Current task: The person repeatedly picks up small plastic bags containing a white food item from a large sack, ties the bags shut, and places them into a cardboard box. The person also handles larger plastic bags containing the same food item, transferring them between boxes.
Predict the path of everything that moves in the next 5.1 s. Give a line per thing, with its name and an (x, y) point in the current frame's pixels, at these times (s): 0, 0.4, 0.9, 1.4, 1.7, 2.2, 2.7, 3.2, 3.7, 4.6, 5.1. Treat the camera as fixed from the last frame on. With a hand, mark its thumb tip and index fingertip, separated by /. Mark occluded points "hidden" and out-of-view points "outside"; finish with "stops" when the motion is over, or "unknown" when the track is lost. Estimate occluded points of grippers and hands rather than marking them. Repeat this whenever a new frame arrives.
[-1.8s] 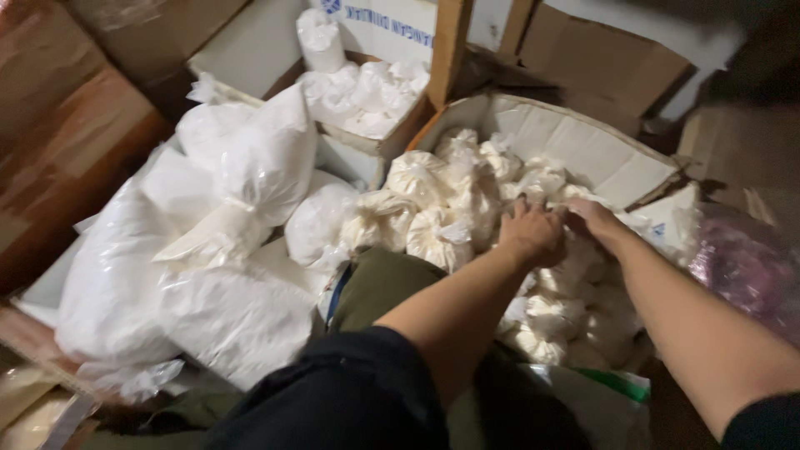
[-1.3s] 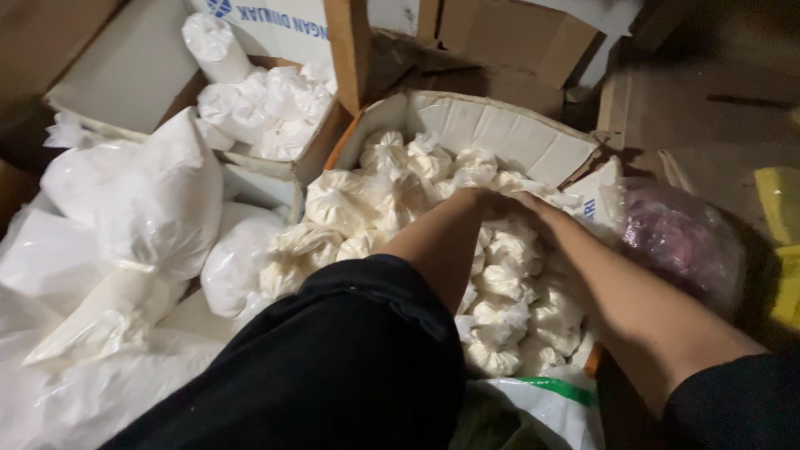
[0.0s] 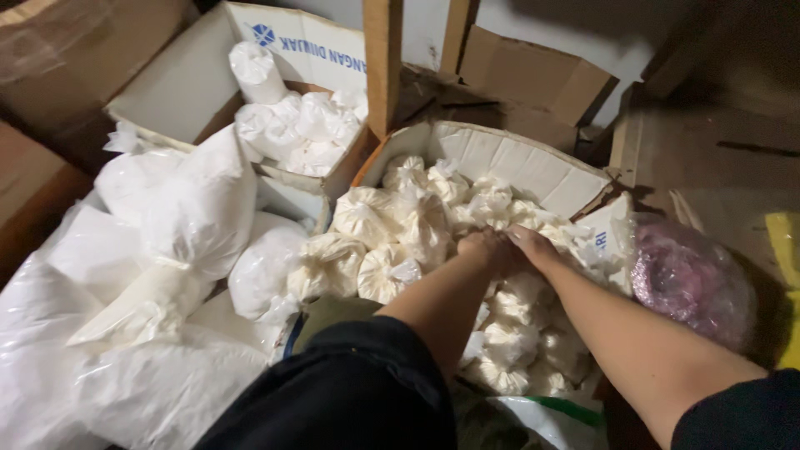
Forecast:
small tied bag of cream powder: (144, 306) (144, 306) (144, 306) (144, 306) (144, 306) (150, 298) (158, 305) (145, 315) (92, 301) (266, 229) (408, 196)
left hand: (516, 258)/(500, 241) (493, 311)/(498, 280) (469, 330)/(470, 311) (304, 310)/(301, 278) (118, 330)/(95, 305) (113, 346)/(55, 335) (121, 375)/(46, 347) (11, 368)/outside outside/(6, 348) (118, 227)/(165, 234) (318, 185)/(331, 198)
right hand: (506, 234)/(504, 233) (503, 240)/(513, 230) (504, 272)/(515, 247) (391, 238)/(391, 208) (201, 273)/(195, 245) (112, 293)/(136, 299) (92, 310)/(177, 276) (82, 319)/(93, 307) (14, 313)/(29, 299) (225, 241)/(230, 221) (406, 215)/(390, 169)

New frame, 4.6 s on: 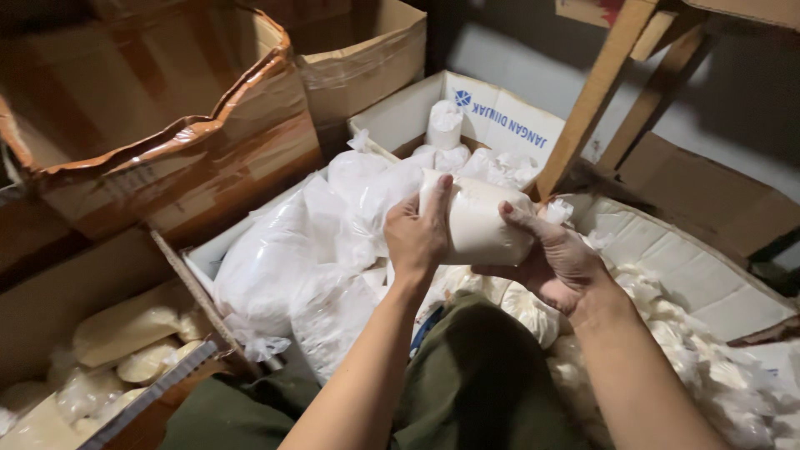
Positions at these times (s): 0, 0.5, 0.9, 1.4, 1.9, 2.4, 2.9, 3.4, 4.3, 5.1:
small tied bag of cream powder: (481, 222) (593, 237) (684, 255) (701, 296) (674, 317) (663, 324) (656, 323) (658, 319) (650, 347) hidden
left hand: (447, 179)/(448, 196) (549, 199)/(543, 215) (650, 250)/(630, 236) (676, 302)/(668, 277) (672, 329)/(665, 327) (664, 331)/(657, 326) (662, 327)/(652, 325) (642, 359)/(649, 351) (636, 360)/(634, 362) (595, 315)/(600, 289)
right hand: (509, 204)/(488, 201) (616, 237)/(601, 207) (691, 261)/(699, 228) (711, 310)/(708, 273) (675, 317)/(667, 302) (665, 321)/(645, 312) (651, 322)/(640, 321) (647, 317)/(654, 299) (644, 346)/(644, 320) (629, 293)/(634, 277)

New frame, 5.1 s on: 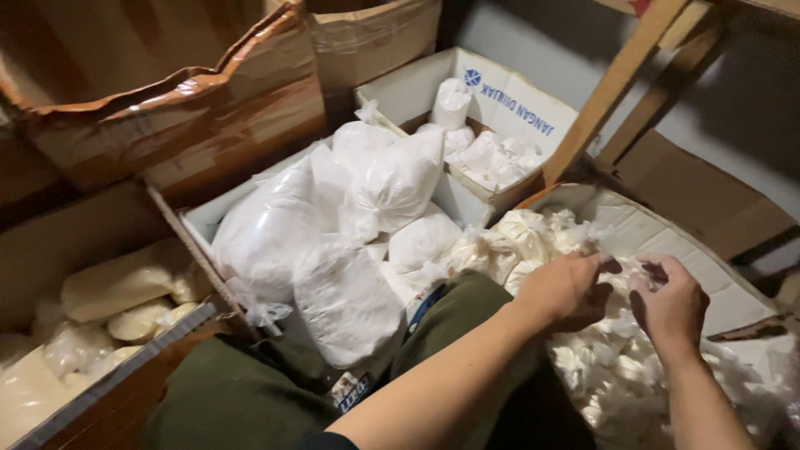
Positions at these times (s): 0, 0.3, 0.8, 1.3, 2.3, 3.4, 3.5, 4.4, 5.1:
left hand: (605, 292)/(612, 268) (539, 259)/(544, 237) (395, 235)/(397, 215) (246, 240)/(245, 218) outside outside outside outside outside
right hand: (636, 277)/(642, 262) (590, 247)/(597, 229) (457, 226)/(458, 206) (288, 229)/(284, 210) outside outside outside outside outside

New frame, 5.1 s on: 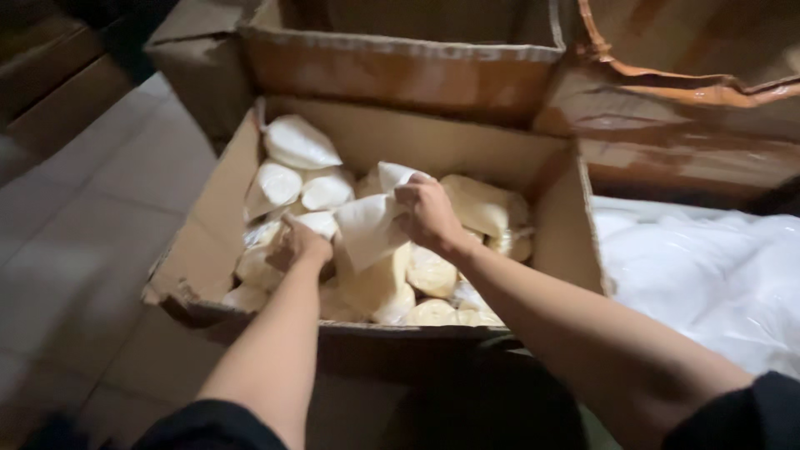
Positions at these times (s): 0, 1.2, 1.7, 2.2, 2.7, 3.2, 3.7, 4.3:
bunch of small white powder bags: (369, 225) (731, 277) outside outside (786, 391) (734, 349) stops
left hand: (324, 234)/(284, 217) (681, 215)/(670, 197) outside outside outside (717, 274)/(713, 254) (493, 216)/(489, 203) (311, 201)/(276, 180)
right hand: (399, 217)/(396, 205) outside outside outside outside (776, 338)/(776, 309) (524, 246)/(523, 229) (366, 213)/(359, 191)

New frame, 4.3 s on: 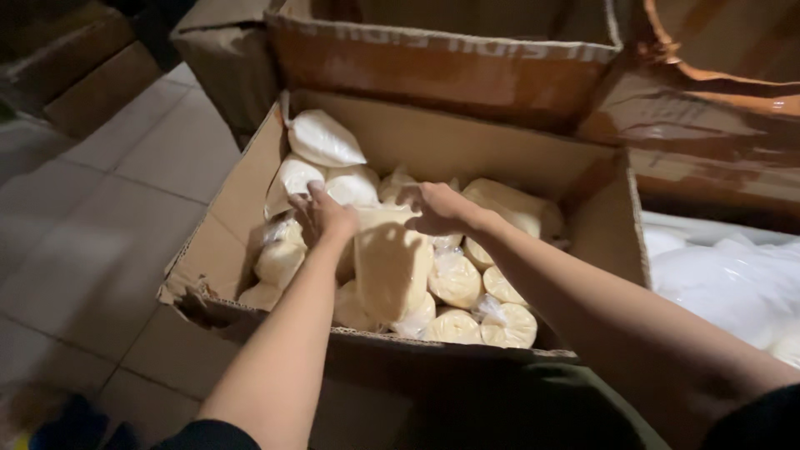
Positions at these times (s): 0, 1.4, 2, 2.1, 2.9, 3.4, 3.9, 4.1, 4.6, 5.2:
small tied bag of white powder: (291, 184) (306, 171) (296, 175) (294, 172) (332, 201) (425, 180) (723, 184) outside outside outside
small tied bag of white powder: (352, 188) (352, 188) (363, 182) (364, 181) (382, 171) (489, 196) outside outside outside outside
small tied bag of white powder: (325, 139) (310, 131) (329, 153) (340, 152) (430, 186) (552, 203) outside outside outside outside
left hand: (347, 210)/(312, 186) (295, 193)/(278, 182) (289, 186)/(286, 187) (296, 190)/(287, 186) (376, 208)/(338, 201) (460, 204)/(424, 194) outside/(770, 174) outside outside outside
right hand: (407, 226)/(399, 202) (328, 167)/(320, 170) (327, 186)/(314, 174) (332, 190)/(315, 188) (402, 212)/(408, 201) (524, 216)/(544, 217) outside outside outside outside

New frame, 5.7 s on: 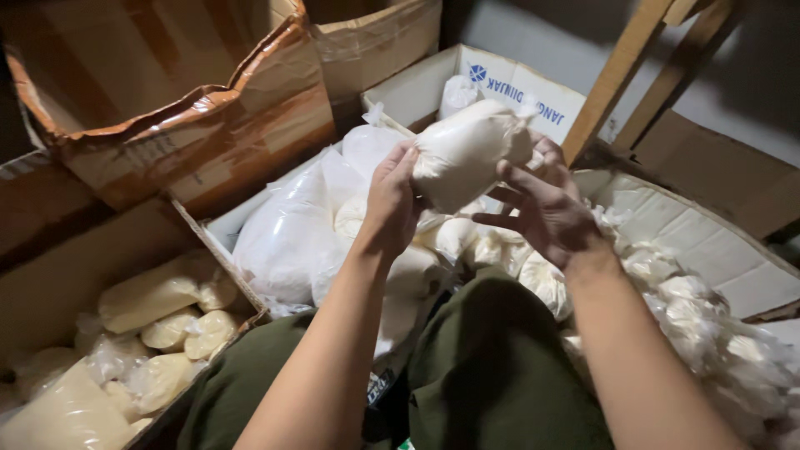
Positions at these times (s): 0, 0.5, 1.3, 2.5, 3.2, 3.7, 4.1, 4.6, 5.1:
small tied bag of white powder: (469, 155) (640, 189) outside (766, 348) (766, 348) hidden hidden hidden hidden
small tied bag of white powder: (431, 222) (431, 222) (431, 222) (431, 222) (431, 222) (431, 222) (431, 222) (418, 215) (410, 215)
left hand: (415, 149)/(435, 144) (566, 166)/(583, 173) (699, 298)/(678, 288) (711, 315)/(699, 302) (674, 280)/(670, 267) (591, 198)/(597, 182) (461, 173)/(438, 161) (391, 188)/(394, 192) (391, 195)/(394, 200)
right hand: (505, 167)/(514, 130) (650, 199)/(651, 161) (799, 260)/outside (749, 293)/(748, 295) (737, 311)/(740, 302) (667, 219)/(677, 197) (500, 176)/(502, 156) (404, 196)/(430, 171) (405, 198)/(435, 163)

